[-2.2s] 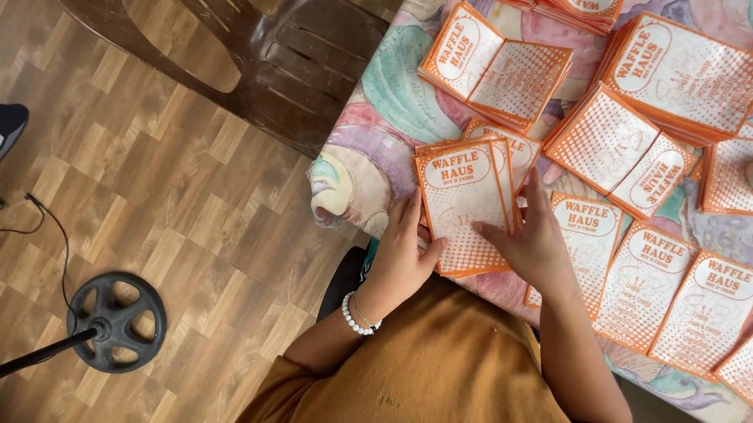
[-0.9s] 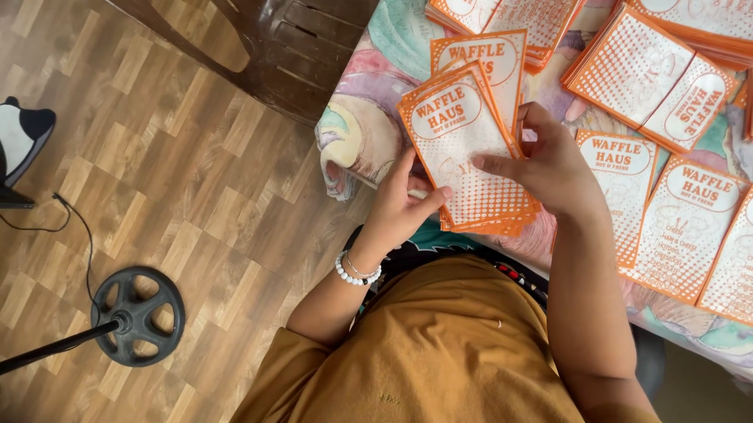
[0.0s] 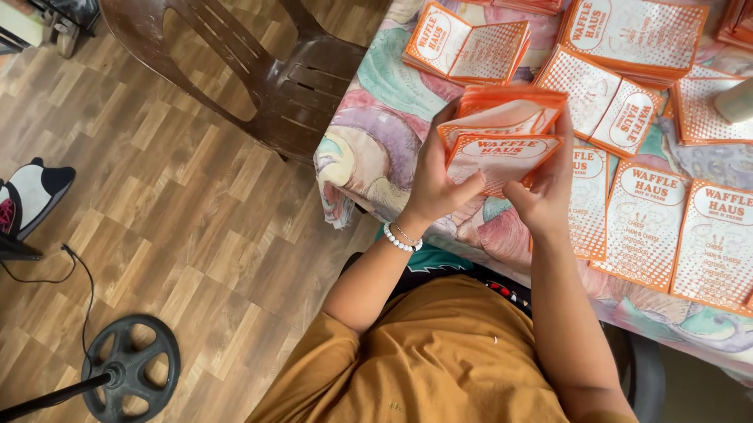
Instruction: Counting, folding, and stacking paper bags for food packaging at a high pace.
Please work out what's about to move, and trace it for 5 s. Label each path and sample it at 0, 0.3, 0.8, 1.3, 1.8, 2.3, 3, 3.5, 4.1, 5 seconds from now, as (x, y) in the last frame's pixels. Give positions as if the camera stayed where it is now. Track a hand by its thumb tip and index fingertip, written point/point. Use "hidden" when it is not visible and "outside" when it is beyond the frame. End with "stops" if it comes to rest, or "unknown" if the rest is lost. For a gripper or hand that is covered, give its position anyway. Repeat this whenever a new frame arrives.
stack of orange and white Waffle Haus paper bags: (499, 143) (503, 142) (506, 148) (505, 150) (498, 166) (498, 160) (518, 185) (520, 183) (517, 188) (512, 162)
left hand: (470, 171)/(455, 96) (471, 174)/(457, 96) (476, 181)/(470, 130) (483, 184)/(469, 136) (492, 189)/(473, 146) (491, 188)/(475, 152) (504, 198)/(481, 160) (505, 205)/(478, 160) (494, 199)/(470, 157) (488, 175)/(467, 129)
right hand: (515, 184)/(563, 98) (513, 199)/(608, 116) (514, 184)/(577, 105) (512, 172)/(541, 145) (512, 203)/(507, 191) (516, 224)/(520, 199) (606, 191)/(604, 148) (601, 132)/(591, 130) (613, 218)/(602, 234) (511, 179)/(579, 101)

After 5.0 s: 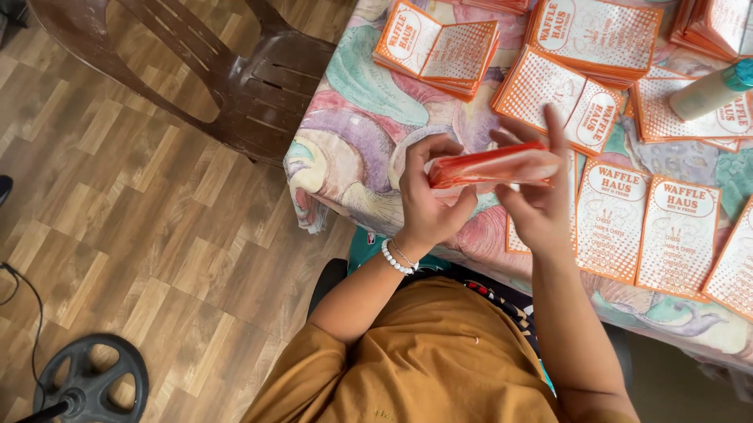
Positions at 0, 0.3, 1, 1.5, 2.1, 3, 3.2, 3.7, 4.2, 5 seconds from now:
stack of orange and white Waffle Haus paper bags: (492, 168) (487, 165) (489, 162) (488, 165) (447, 167) (452, 164) (453, 161) (445, 160) (447, 161) (448, 168)
left hand: (468, 180)/(446, 134) (468, 183)/(444, 134) (472, 168)/(465, 160) (481, 166)/(474, 162) (424, 211)/(414, 142) (416, 204)/(433, 138) (418, 205)/(420, 156) (459, 178)/(455, 122) (449, 191)/(435, 146) (453, 200)/(435, 149)
right hand: (491, 185)/(556, 107) (497, 194)/(517, 157) (520, 172)/(518, 138) (523, 156)/(536, 113) (438, 135)/(438, 137) (475, 209)/(446, 125) (468, 180)/(458, 111) (440, 168)/(436, 137) (443, 168)/(438, 133) (456, 160)/(463, 137)

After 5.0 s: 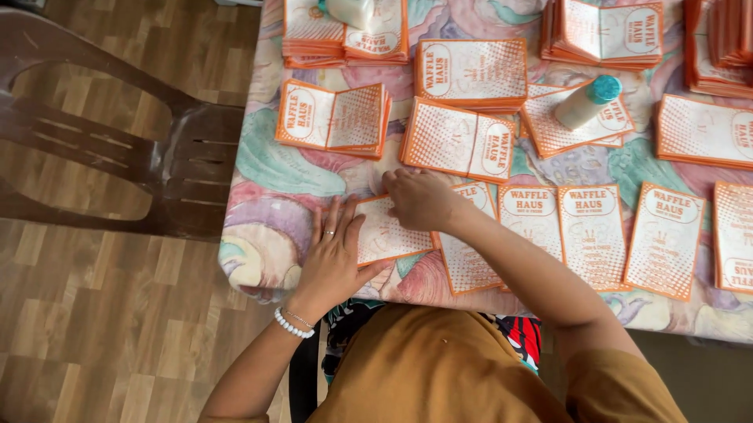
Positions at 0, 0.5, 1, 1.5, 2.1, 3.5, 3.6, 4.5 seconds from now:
stack of orange and white Waffle Haus paper bags: (382, 228) (363, 233) (373, 225) (384, 255) (467, 310) (501, 151) (497, 97) (523, 9)
left hand: (392, 264)/(364, 219) (316, 225)/(331, 224) (323, 218)/(331, 232) (324, 240)/(332, 247) (461, 350)/(487, 265) (449, 143)/(455, 147) (440, 111)/(447, 109) outside
right hand: (390, 214)/(390, 190) (394, 224)/(400, 190) (419, 209)/(417, 181) (433, 249)/(438, 243) (524, 299)/(525, 301) (554, 139)/(555, 146) (564, 105)/(560, 115) outside

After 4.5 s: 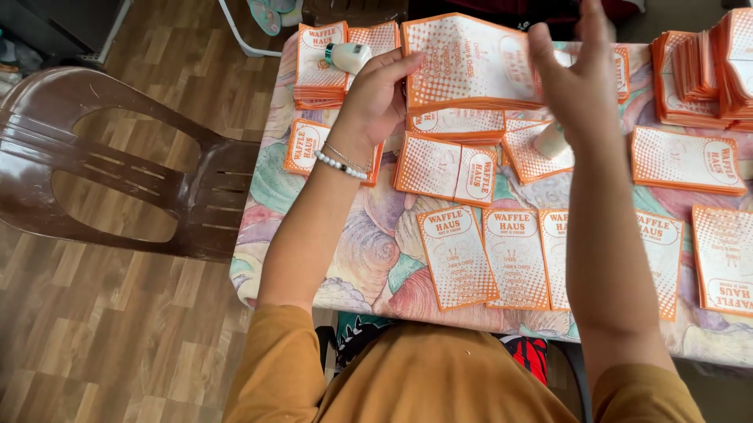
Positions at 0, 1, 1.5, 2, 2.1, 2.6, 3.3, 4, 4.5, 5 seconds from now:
stack of orange and white Waffle Haus paper bags: (471, 65) (462, 86) (462, 95) (465, 99) (464, 97) (459, 105) (464, 113) stops
bundle of orange and white Waffle Haus paper bags: (446, 169) (446, 169) (446, 169) (446, 169) (446, 169) (446, 169) (447, 172) (447, 182) (358, 207) (374, 229)
thin red rubber band: (459, 173) (459, 173) (459, 173) (459, 173) (459, 173) (459, 173) (459, 173) (458, 177) (496, 163) (483, 187)
left hand: (421, 55)/(429, 54) (420, 85)/(409, 69) (448, 101)/(419, 75) (450, 139)/(429, 60) (448, 136)/(433, 55) (445, 142)/(465, 57) (418, 190)/(416, 155) (422, 192)/(419, 186) (334, 221)/(330, 219) (348, 235)/(303, 196)
right hand: (536, 25)/(556, 7) (490, 82)/(519, 81) (489, 93)/(522, 89) (485, 136)/(515, 59) (486, 145)/(502, 51) (480, 148)/(459, 65) (456, 178)/(457, 143) (450, 182)/(467, 180) (494, 164)/(501, 168) (388, 233)/(390, 235)

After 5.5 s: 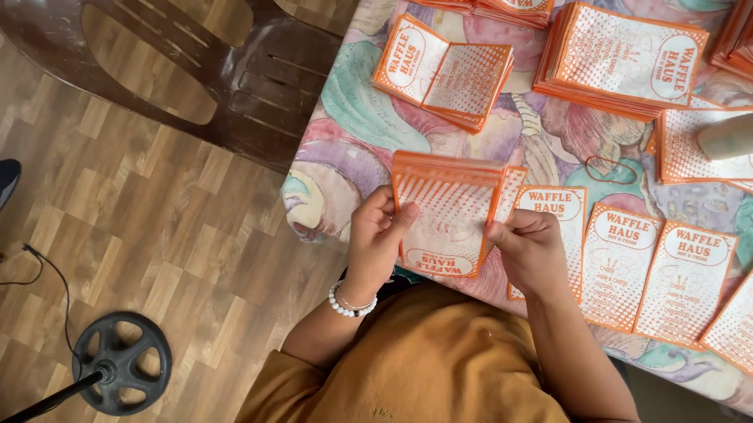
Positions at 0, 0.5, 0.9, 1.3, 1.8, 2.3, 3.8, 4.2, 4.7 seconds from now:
bundle of orange and white Waffle Haus paper bags: (445, 214) (372, 217) (399, 230) (367, 233) (384, 236) (389, 247) (385, 243) (378, 234) (383, 233)
single Waffle Haus paper bag: (506, 197) (463, 210) (463, 210) hidden hidden hidden hidden hidden hidden
single Waffle Haus paper bag: hidden hidden (449, 224) (453, 221) (462, 236) (462, 236) hidden hidden hidden
single Waffle Haus paper bag: hidden hidden hidden hidden hidden (424, 220) (454, 211) hidden hidden
single Waffle Haus paper bag: hidden hidden hidden hidden hidden hidden hidden (432, 227) (454, 222)
left hand: (416, 201)/(414, 191) (349, 215)/(343, 192) (373, 227)/(369, 210) (344, 229)/(339, 207) (359, 234)/(355, 214) (366, 246)/(362, 229) (363, 238)/(356, 221) (353, 236)/(348, 219) (354, 236)/(350, 217)
right hand: (477, 216)/(483, 234) (474, 203)/(527, 173) (447, 245)/(455, 244) (471, 209)/(473, 211) (452, 240)/(482, 212) (445, 246)/(450, 243) (427, 257)/(431, 234) (459, 221)/(476, 201) (476, 199)/(506, 175)

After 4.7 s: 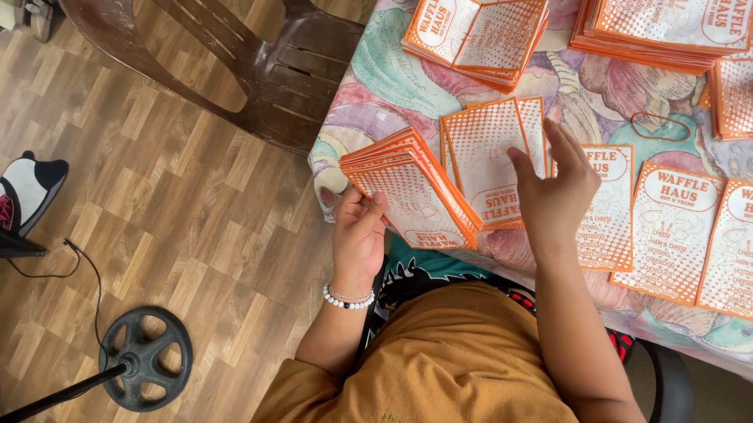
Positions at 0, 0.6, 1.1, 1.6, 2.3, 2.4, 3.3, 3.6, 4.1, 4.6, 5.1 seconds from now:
bundle of orange and white Waffle Haus paper bags: (412, 192) (422, 202) (423, 205) (416, 285) (412, 203) (416, 203) (412, 209) (434, 217) (436, 233) (396, 217) (423, 209)
single Waffle Haus paper bag: (491, 162) (505, 145) (505, 145) (505, 145) hidden hidden hidden hidden hidden hidden hidden
single Waffle Haus paper bag: hidden (468, 170) (461, 184) (576, 133) (548, 135) stops
single Waffle Haus paper bag: hidden hidden hidden hidden (490, 161) (495, 172) (502, 154) (505, 146) (505, 146) hidden hidden
single Waffle Haus paper bag: hidden hidden hidden hidden hidden hidden (476, 172) (475, 168) (522, 219) (500, 165) (504, 158)
single Waffle Haus paper bag: hidden hidden hidden hidden hidden hidden hidden hidden (445, 176) (382, 158) (431, 159)
left hand: (383, 189)/(378, 172) (399, 198)/(393, 182) (403, 201)/(397, 185) (353, 254)/(376, 257) (381, 198)/(377, 176) (389, 197)/(383, 183) (386, 204)/(385, 185) (408, 207)/(410, 189) (404, 211)/(404, 204) (372, 198)/(368, 186) (403, 195)/(401, 176)
right hand: (512, 152)/(544, 122) (492, 181)/(504, 173) (486, 208)/(509, 201) (575, 136)/(612, 132) (528, 163)/(544, 135) (505, 177)/(520, 148) (523, 171)/(544, 157) (499, 200)/(534, 170) (539, 210)/(556, 204) (526, 145)/(547, 121) (466, 225)/(484, 187)

